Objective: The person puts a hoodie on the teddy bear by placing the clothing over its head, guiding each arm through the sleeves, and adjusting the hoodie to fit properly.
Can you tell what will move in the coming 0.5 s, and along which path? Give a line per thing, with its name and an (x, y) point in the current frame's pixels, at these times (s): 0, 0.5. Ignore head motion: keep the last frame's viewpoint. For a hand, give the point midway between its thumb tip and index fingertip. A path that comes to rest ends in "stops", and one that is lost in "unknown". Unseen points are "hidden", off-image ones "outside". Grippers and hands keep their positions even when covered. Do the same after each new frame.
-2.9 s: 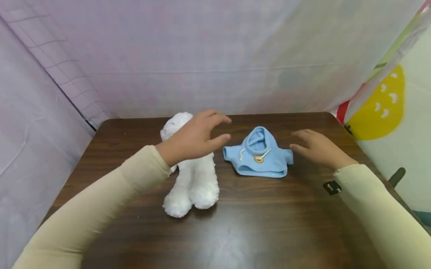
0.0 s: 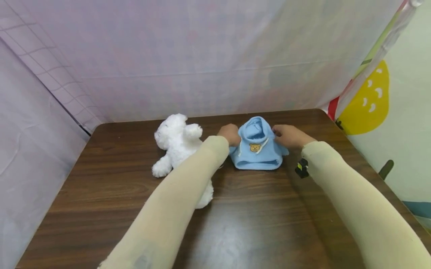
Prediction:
small light blue hoodie: (257, 146) (264, 126)
left hand: (241, 138) (249, 119)
right hand: (277, 136) (286, 114)

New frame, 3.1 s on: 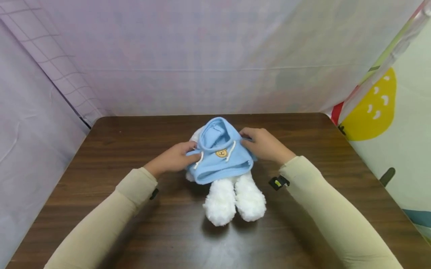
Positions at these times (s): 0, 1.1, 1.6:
small light blue hoodie: (220, 152) (218, 121) (212, 107)
left hand: (208, 154) (203, 116) (199, 105)
right hand: (244, 140) (246, 111) (237, 101)

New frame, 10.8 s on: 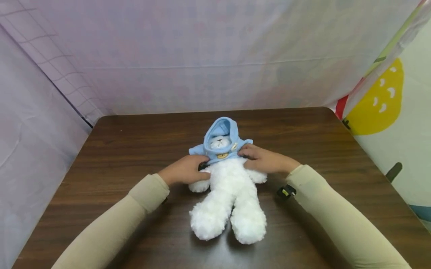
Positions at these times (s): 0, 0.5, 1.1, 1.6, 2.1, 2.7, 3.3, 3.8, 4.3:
white plush teddy bear: (228, 182) (229, 181) (229, 181) (230, 181) (238, 172) (230, 168) (223, 173) stops
small light blue hoodie: (222, 147) (223, 149) (224, 146) (226, 141) (219, 119) (212, 125) (207, 132) (217, 129) (221, 128)
left hand: (217, 169) (216, 172) (218, 159) (231, 163) (229, 150) (207, 129) (217, 159) (224, 154) (226, 143)
right hand: (245, 159) (247, 163) (256, 149) (247, 155) (250, 138) (239, 144) (234, 156) (235, 151) (236, 144)

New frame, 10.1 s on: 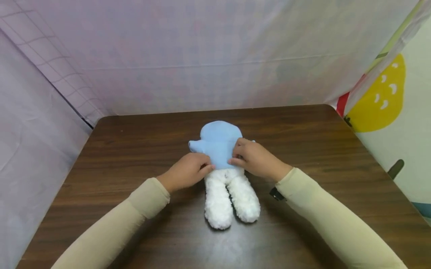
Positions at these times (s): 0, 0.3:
left hand: (217, 170) (222, 152)
right hand: (237, 162) (232, 147)

